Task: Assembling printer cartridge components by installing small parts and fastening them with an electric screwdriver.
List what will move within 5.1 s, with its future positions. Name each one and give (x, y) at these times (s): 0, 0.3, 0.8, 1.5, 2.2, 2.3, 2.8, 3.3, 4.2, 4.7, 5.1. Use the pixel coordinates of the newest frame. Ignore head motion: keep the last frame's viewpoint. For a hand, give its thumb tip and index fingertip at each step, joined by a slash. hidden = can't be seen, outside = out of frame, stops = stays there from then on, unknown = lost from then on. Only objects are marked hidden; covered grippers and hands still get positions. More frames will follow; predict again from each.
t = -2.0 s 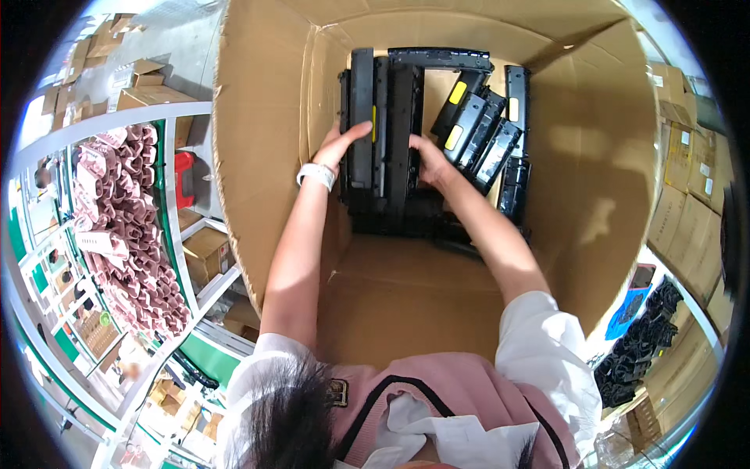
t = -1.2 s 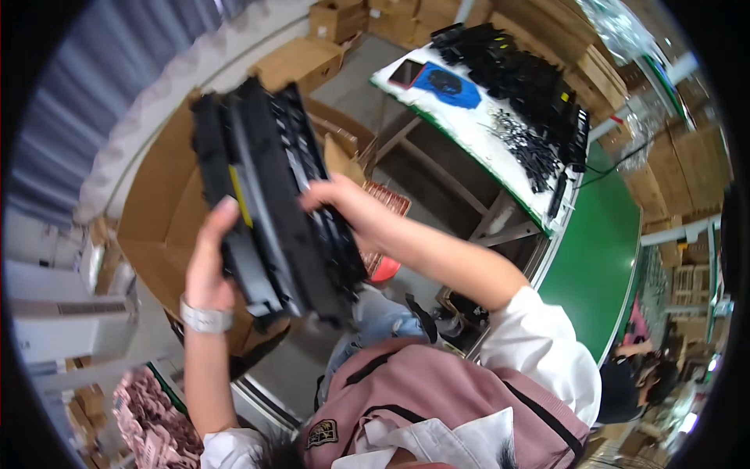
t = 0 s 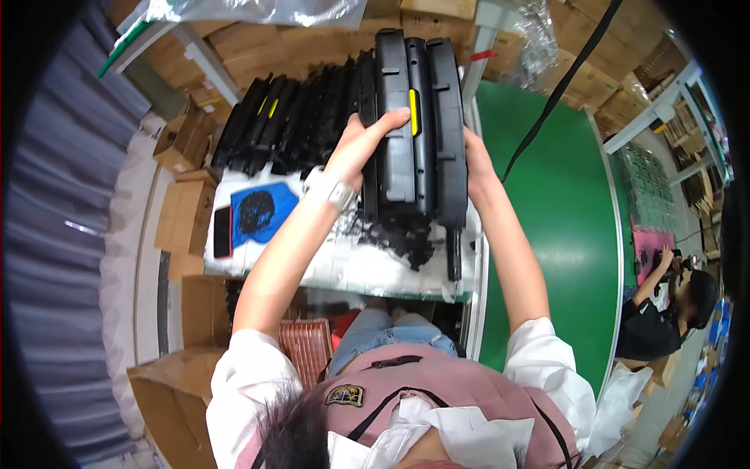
bunch of black cartridge shells: (410, 135) (428, 104) (428, 106) (427, 107) (430, 116) (417, 117) (425, 110) (431, 110) (425, 110) (428, 109) (426, 104)
left hand: (406, 115)/(387, 118) (427, 80)/(388, 82) (436, 100)/(395, 78) (431, 100)/(396, 80) (432, 101)/(399, 80) (423, 98)/(390, 79) (427, 87)/(395, 67) (428, 86)/(396, 69) (430, 84)/(398, 65) (445, 95)/(420, 72) (461, 128)/(445, 89)
right hand: (449, 122)/(425, 126) (454, 87)/(441, 92) (454, 88)/(453, 93) (458, 87)/(453, 96) (462, 100)/(472, 107) (445, 99)/(452, 109) (453, 94)/(444, 92) (485, 84)/(468, 90) (475, 92)/(463, 103) (481, 92)/(471, 102) (476, 84)/(466, 88)

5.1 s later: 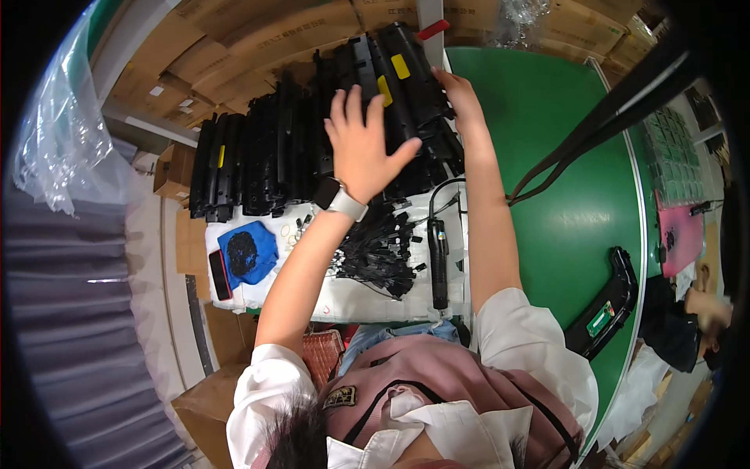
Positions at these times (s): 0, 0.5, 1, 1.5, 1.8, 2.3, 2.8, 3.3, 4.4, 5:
bunch of black cartridge shells: (393, 91) (376, 84) (380, 86) (390, 93) (383, 94) (382, 78) (382, 78) (382, 78) hidden hidden
black cartridge shell with yellow label: hidden hidden hidden hidden hidden hidden hidden (261, 453) (286, 385) (330, 417)
left hand: (414, 143)/(382, 97) (386, 147)/(387, 112) (403, 156)/(399, 111) (416, 168)/(410, 117) (387, 188)/(376, 149) (331, 263)/(312, 244) (315, 377)/(299, 372) (322, 452)/(312, 452) (329, 411)/(318, 405) (275, 425)/(280, 417)
right hand: (434, 66)/(425, 71) (400, 96)/(406, 89) (415, 93)/(433, 92) (451, 87)/(442, 85) (435, 80)/(446, 81) (423, 85)/(448, 74) (254, 300)/(242, 274) (258, 426)/(247, 423) (292, 401)/(282, 384) (321, 428)/(318, 425)

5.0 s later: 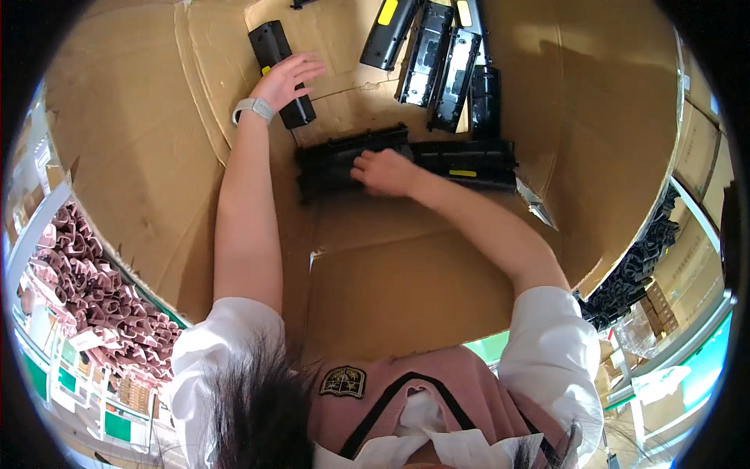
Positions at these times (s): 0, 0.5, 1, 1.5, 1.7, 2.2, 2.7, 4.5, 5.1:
black cartridge shell: (424, 54) (427, 48) (389, 62) (348, 152) (358, 148) stops
black cartridge shell: (455, 80) (455, 80) (455, 80) (455, 80) (423, 71) (375, 102) (352, 98) (352, 98) hidden
black cartridge shell with yellow label: (281, 73) (281, 73) (281, 73) (281, 73) (281, 73) (276, 66) (281, 64) (239, 38) (351, 108)
black cartridge shell with yellow label: (391, 23) (391, 23) (391, 23) (391, 23) (391, 23) (391, 23) (382, 26) (400, 66) (410, 55)
left hand: (302, 52)/(319, 55) (370, 135)/(361, 130) (347, 98)/(351, 104) (358, 97)/(355, 98) (365, 136)/(360, 129) (311, 63)/(283, 54) (303, 69)/(264, 49) (242, 32)/(229, 19) (342, 107)/(343, 91)
right hand: (365, 185)/(364, 174) (403, 64)/(432, 46) (400, 96)/(407, 85) (363, 164)/(362, 155) (415, 75)/(432, 65) (395, 122)/(396, 118) (389, 38)/(374, 14) (394, 80)/(409, 52) (409, 70)/(416, 37)

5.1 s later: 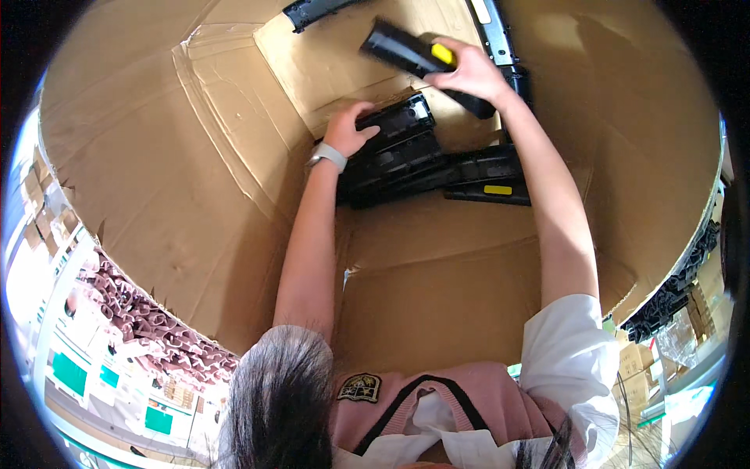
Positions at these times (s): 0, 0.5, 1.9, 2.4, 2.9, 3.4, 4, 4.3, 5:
black cartridge shell with yellow label: (430, 67) (368, 132) stops
black cartridge shell: (321, 9) outside (397, 156) hidden hidden hidden hidden hidden hidden
black cartridge shell with yellow label: (490, 21) (490, 21) (487, 20) (391, 157) (387, 166) stops
black cartridge shell: (519, 89) (519, 89) (519, 89) (519, 89) (517, 114) (551, 123) (400, 190) hidden hidden
black cartridge shell: (485, 164) (485, 164) (485, 164) (485, 164) (485, 164) (485, 164) (485, 164) (497, 160) (483, 142)
left hand: (372, 122)/(372, 107) (322, 28)/(314, 9) (375, 172)/(362, 161) (334, 93)/(315, 77) (389, 145)/(365, 104) (389, 147)/(367, 103) (388, 111)/(373, 102) (391, 121)/(368, 98) (393, 108)/(376, 96)
right hand: (433, 81)/(437, 43) (388, 111)/(386, 98) (481, 44)/(511, 23) (423, 142)/(401, 131) (510, 100)/(502, 68) (534, 114)/(537, 117) (457, 164)/(432, 157) (504, 150)/(494, 132) (512, 121)/(491, 116)

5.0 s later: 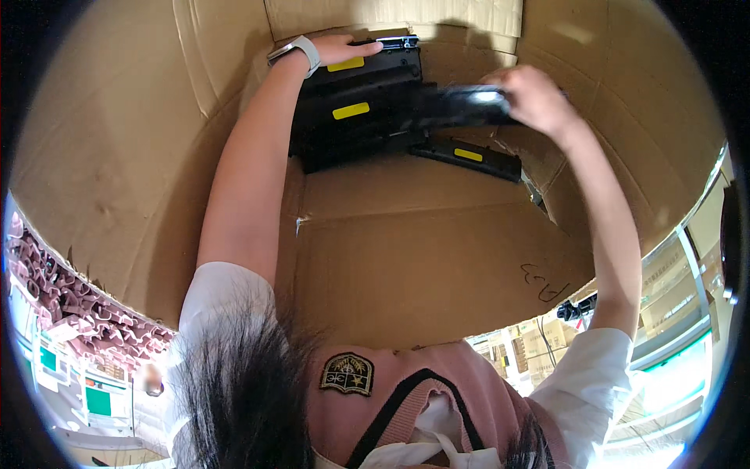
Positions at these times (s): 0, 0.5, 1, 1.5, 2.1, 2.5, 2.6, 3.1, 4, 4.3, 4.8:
bunch of black cartridge shells: hidden hidden hidden hidden (365, 107) (371, 105) (371, 105) (377, 105) (379, 74) (383, 54) (369, 54)
black cartridge shell: (463, 107) (366, 133) hidden hidden hidden hidden hidden hidden hidden hidden hidden
black cartridge shell with yellow label: (468, 157) (464, 157) (477, 169) (504, 161) hidden hidden hidden hidden hidden hidden hidden
right hand: (505, 95)/(485, 85) (466, 162)/(465, 139) (493, 186)/(487, 157) (531, 185)/(502, 158) (410, 158)/(411, 155) (359, 142)/(366, 145) (357, 138)/(363, 138) (367, 134)/(372, 137) (411, 98)/(418, 88) (416, 78)/(414, 65) (423, 68)/(414, 56)

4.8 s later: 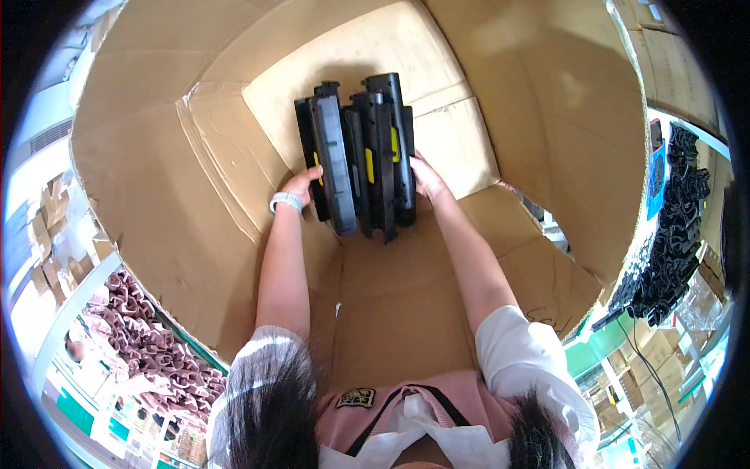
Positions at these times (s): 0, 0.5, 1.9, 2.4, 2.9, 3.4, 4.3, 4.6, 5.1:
bunch of black cartridge shells: (357, 158) (341, 143) (653, 354) (709, 294) (705, 231) (699, 220) stops
left hand: (325, 166)/(329, 164) (296, 157)/(304, 151) (679, 309)/(669, 307) (725, 250)/(715, 253) (718, 200)/(712, 197) (712, 189)/(702, 171) (709, 185)/(702, 167) (709, 167)/(702, 158) (699, 142)/(698, 131)
right hand: (398, 151)/(393, 144) (386, 128)/(370, 131) (665, 341)/(662, 339) (709, 292)/(710, 283) (704, 244)/(701, 233) (701, 244)/(698, 242) (702, 248)/(701, 255) (710, 250)/(710, 257) (708, 244)/(713, 252)

